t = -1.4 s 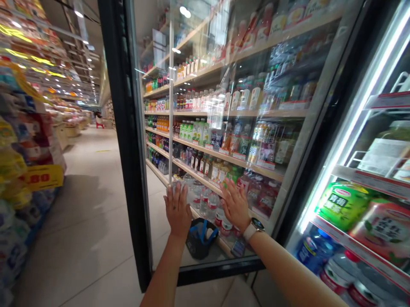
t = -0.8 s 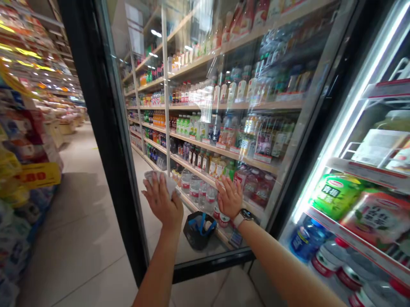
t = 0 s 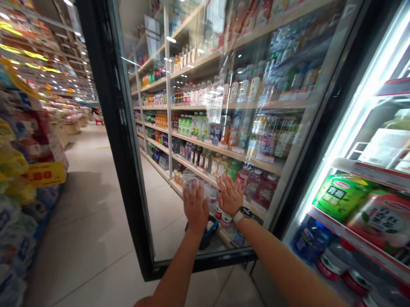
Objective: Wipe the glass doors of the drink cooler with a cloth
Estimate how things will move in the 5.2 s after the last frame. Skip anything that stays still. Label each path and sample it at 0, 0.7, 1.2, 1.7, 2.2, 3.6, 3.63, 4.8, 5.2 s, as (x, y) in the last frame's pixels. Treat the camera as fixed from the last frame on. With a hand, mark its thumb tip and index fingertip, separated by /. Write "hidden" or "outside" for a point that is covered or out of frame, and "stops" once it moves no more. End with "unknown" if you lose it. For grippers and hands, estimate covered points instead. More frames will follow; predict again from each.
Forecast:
light gray cloth: (194, 189) (202, 186) (172, 169) (147, 172) (195, 189) (206, 224) (205, 221) (209, 190) (156, 184)
left hand: (203, 198)/(200, 186) (206, 193)/(208, 180) (185, 179)/(177, 163) (164, 178)/(150, 163) (194, 203)/(201, 192) (205, 229)/(215, 221) (205, 228)/(216, 220) (216, 203)/(219, 191) (174, 191)/(160, 179)

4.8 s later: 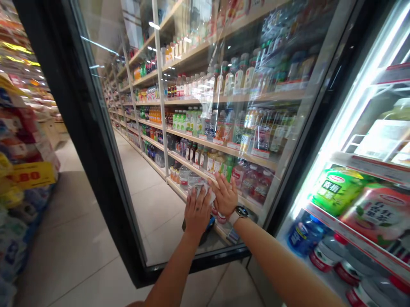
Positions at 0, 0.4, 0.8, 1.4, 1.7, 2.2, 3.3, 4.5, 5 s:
light gray cloth: (199, 188) (139, 184) (186, 186) (136, 188) (175, 185) (150, 188) (134, 191) (156, 183) (191, 182)
left hand: (207, 202)/(210, 190) (159, 191)/(143, 179) (197, 194)/(190, 182) (157, 190)/(138, 180) (191, 192)/(183, 181) (166, 193)/(153, 183) (154, 193)/(137, 181) (176, 189)/(163, 175) (197, 194)/(198, 181)

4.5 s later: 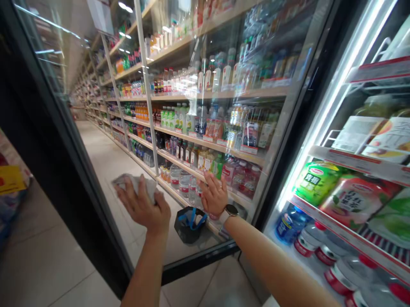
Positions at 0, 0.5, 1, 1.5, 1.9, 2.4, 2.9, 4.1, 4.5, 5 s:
light gray cloth: (135, 187) (176, 183) (150, 186) (167, 187) (128, 192) (185, 184) (129, 189) (172, 186) (180, 185) (149, 190)
left hand: (159, 191)/(143, 177) (183, 195)/(184, 181) (172, 192)/(158, 180) (179, 194)/(176, 183) (151, 193)/(132, 181) (194, 194)/(193, 181) (151, 191)/(133, 179) (185, 192)/(177, 179) (184, 196)/(185, 183) (168, 194)/(156, 182)

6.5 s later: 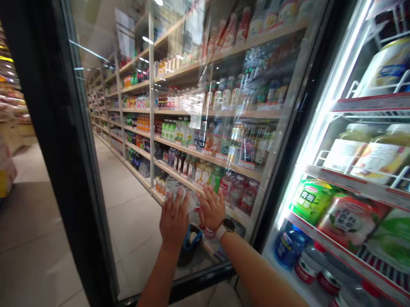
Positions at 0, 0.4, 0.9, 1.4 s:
light gray cloth: (180, 200) (114, 212) (185, 201) (110, 209)
left hand: (185, 210)/(186, 196) (137, 214)/(122, 200) (196, 210)/(194, 198) (133, 214)/(115, 199)

